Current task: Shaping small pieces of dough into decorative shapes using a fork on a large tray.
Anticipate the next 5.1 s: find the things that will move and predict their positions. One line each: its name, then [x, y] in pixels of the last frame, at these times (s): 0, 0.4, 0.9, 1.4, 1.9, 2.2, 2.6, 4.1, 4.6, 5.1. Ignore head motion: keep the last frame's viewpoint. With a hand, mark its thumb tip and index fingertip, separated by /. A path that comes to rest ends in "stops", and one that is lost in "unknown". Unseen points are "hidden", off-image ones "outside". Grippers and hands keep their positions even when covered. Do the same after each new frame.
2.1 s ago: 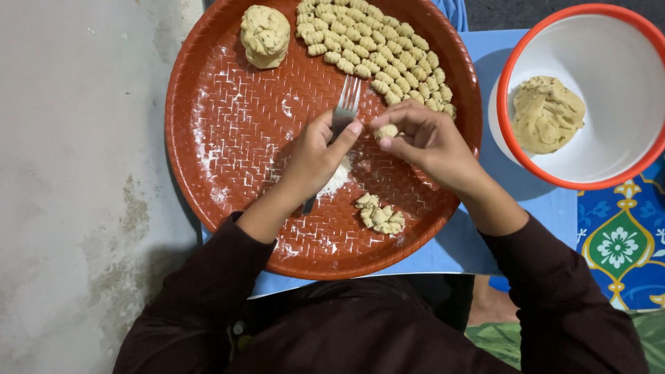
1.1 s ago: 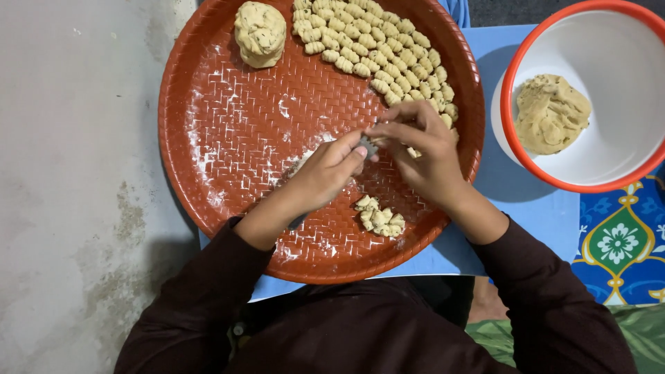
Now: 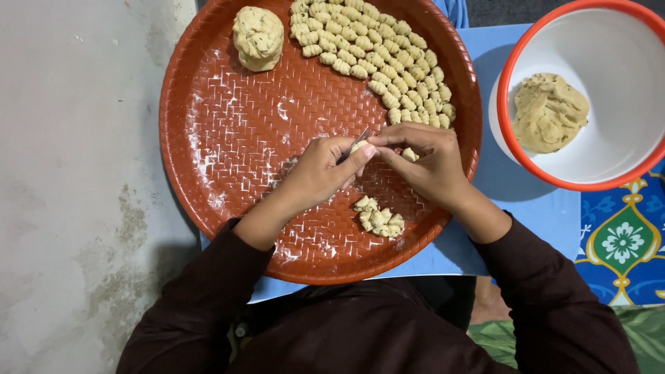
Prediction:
metal fork: [348, 150] [351, 147] [338, 125] [356, 145] [355, 150] [354, 152] [358, 155] [368, 138] [363, 156] [355, 157]
small dough piece: [361, 148] [362, 146] [349, 119] [371, 140] [404, 113] [397, 120] [398, 118] [366, 145] [372, 158] [365, 150]
left hand: [370, 149]/[358, 180] [365, 150]/[357, 177] [347, 124]/[355, 149] [362, 144]/[377, 143] [349, 142]/[369, 145] [350, 139]/[367, 155] [353, 141]/[369, 160] [364, 146]/[376, 157] [365, 161]/[364, 184] [377, 149]/[364, 180]
right hand: [376, 148]/[375, 144] [382, 136]/[380, 133] [377, 145]/[377, 140] [367, 152]/[369, 124] [408, 107]/[402, 99] [389, 125]/[394, 113] [388, 123]/[387, 102] [368, 147]/[378, 98] [374, 144]/[375, 146] [389, 129]/[369, 137]

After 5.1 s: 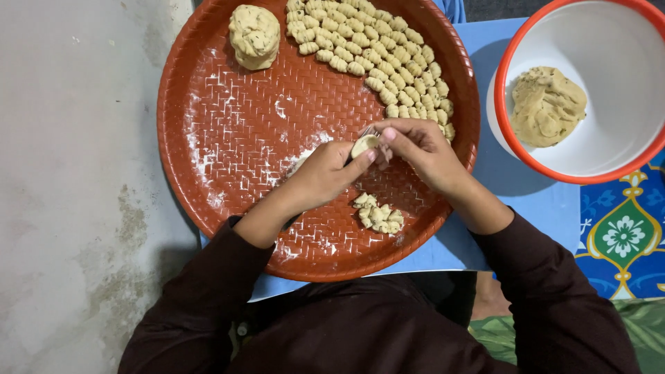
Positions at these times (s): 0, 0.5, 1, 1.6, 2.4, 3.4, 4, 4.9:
metal fork: [353, 154] hidden hidden [363, 163] hidden hidden [351, 155] [352, 153]
small dough piece: [364, 146] [368, 153] [376, 152] [374, 142] [372, 149] [372, 150] [365, 134] [365, 130]
left hand: [375, 145]/[363, 177] [371, 153]/[361, 183] [367, 159]/[360, 187] [361, 151]/[362, 180] [369, 153]/[358, 185] [364, 151]/[362, 180] [351, 123]/[364, 172] [347, 123]/[365, 167]
right hand: [387, 125]/[367, 134] [386, 121]/[369, 134] [390, 120]/[374, 135] [365, 155]/[363, 138] [380, 128]/[374, 139] [375, 129]/[374, 139] [354, 156]/[358, 150] [364, 142]/[358, 145]

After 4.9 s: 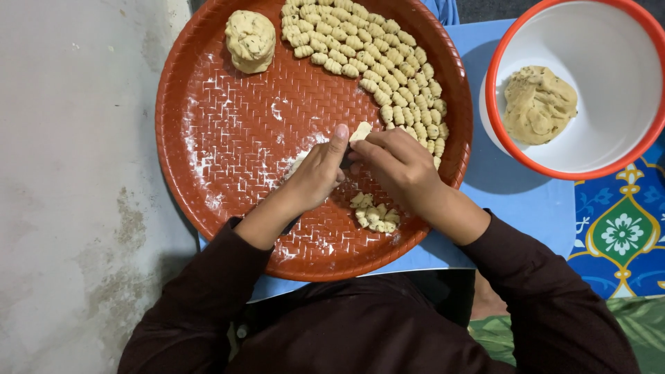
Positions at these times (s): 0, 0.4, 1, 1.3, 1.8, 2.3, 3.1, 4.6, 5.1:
metal fork: [348, 155] [349, 155] [352, 155] [353, 158] [357, 162] [349, 123] [326, 116] [340, 148] [341, 147]
small dough piece: [361, 132] [363, 130] [364, 125] [366, 128] [367, 131] [390, 68] [352, 88] stops
small dough lump: hidden hidden hidden hidden hidden hidden hidden [337, 230] [324, 247]
left hand: [343, 125]/[361, 168] [344, 124]/[361, 174] [342, 131]/[355, 178] [345, 134]/[356, 180] [349, 141]/[354, 186] [347, 132]/[351, 157] [332, 117]/[339, 146] [339, 122]/[353, 161] [337, 119]/[352, 159]
right hand: [360, 143]/[354, 147] [360, 143]/[360, 139] [371, 126]/[363, 124] [368, 127]/[365, 120] [366, 133]/[359, 128] [376, 69]/[382, 64] [365, 135]/[366, 131] [361, 225]/[352, 205] [330, 242]/[321, 236]

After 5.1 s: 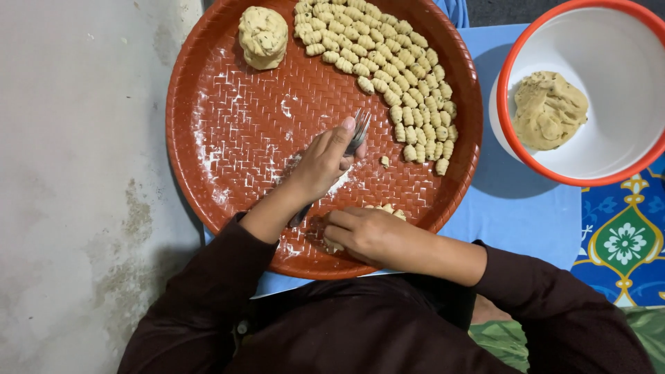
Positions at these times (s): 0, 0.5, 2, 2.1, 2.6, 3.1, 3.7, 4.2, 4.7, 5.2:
metal fork: [352, 144] [353, 144] [350, 137] [348, 138] [347, 142] [333, 128] [344, 142] [356, 159] stops
small dough piece with a dark fleck: hidden hidden [359, 130] [357, 129] [355, 132] [338, 119] [355, 125] [362, 152] [363, 149] [361, 144]
small dough lump: [332, 244] [354, 212] stops
left hand: [349, 116]/[363, 157] [349, 120]/[363, 159] [368, 130]/[361, 163] [364, 133]/[356, 164] [367, 129]/[357, 168] [346, 118]/[343, 153] [343, 119]/[353, 153] [355, 128]/[362, 173] [350, 127]/[360, 172] [354, 131]/[358, 169]
right hand: [338, 239]/[330, 233] [370, 223]/[371, 217] [375, 134]/[372, 125] [376, 136]/[371, 126] [378, 133]/[404, 119] [402, 113]/[435, 91] [378, 136]/[382, 125] [372, 145]/[366, 149] [375, 140]/[368, 151] [385, 130]/[371, 117]

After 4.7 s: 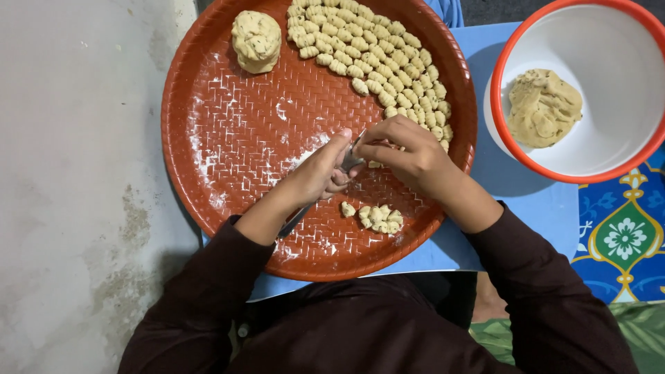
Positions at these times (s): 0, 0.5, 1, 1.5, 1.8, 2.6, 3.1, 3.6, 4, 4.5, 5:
metal fork: [349, 160] [345, 160] [355, 156] [357, 154] [359, 154] hidden hidden [292, 222] [293, 223] stops
small dough piece with a dark fleck: [356, 151] [355, 145] [366, 156] [366, 157] [368, 147] [369, 144] [368, 159] [366, 148] [365, 147] [359, 134] [357, 129]
left hand: [343, 129]/[354, 174] [348, 133]/[352, 170] [364, 158]/[353, 187] [358, 160]/[357, 188] [362, 154]/[359, 178] [363, 151]/[362, 179] [364, 152]/[360, 186] [364, 157]/[360, 180] [359, 158]/[362, 176] [345, 132]/[356, 164] [344, 131]/[353, 159]
right hand: [368, 142]/[362, 152] [378, 132]/[364, 119] [365, 143]/[369, 142] [363, 148]/[366, 144] [377, 127]/[368, 143] [364, 155]/[368, 143] [366, 139]/[376, 151] [375, 128]/[374, 145] [367, 150]/[368, 147] [356, 153]/[362, 148] [351, 152]/[356, 147]

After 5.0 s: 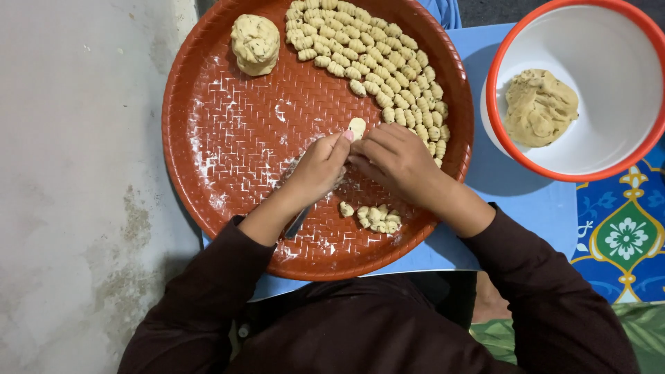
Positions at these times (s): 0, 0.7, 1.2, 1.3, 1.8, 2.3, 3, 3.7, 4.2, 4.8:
metal fork: [298, 220] [338, 150] [346, 156] [296, 221] [337, 149] [339, 150] [345, 153] [338, 148] stops
left hand: [344, 130]/[353, 159] [335, 122]/[353, 160] [347, 126]/[367, 155] [346, 130]/[362, 158] [333, 121]/[343, 155] [329, 121]/[337, 160] [334, 118]/[348, 142] [354, 139]/[350, 160] [360, 134]/[343, 164] [358, 134]/[341, 168]
right hand: [351, 152]/[355, 146] [366, 169]/[375, 168] [360, 140]/[360, 141] [357, 140]/[356, 141] [353, 178]/[358, 181] [356, 151]/[358, 150] [341, 178]/[346, 182] [363, 176]/[377, 179] [362, 170]/[371, 174] [375, 139]/[377, 144]

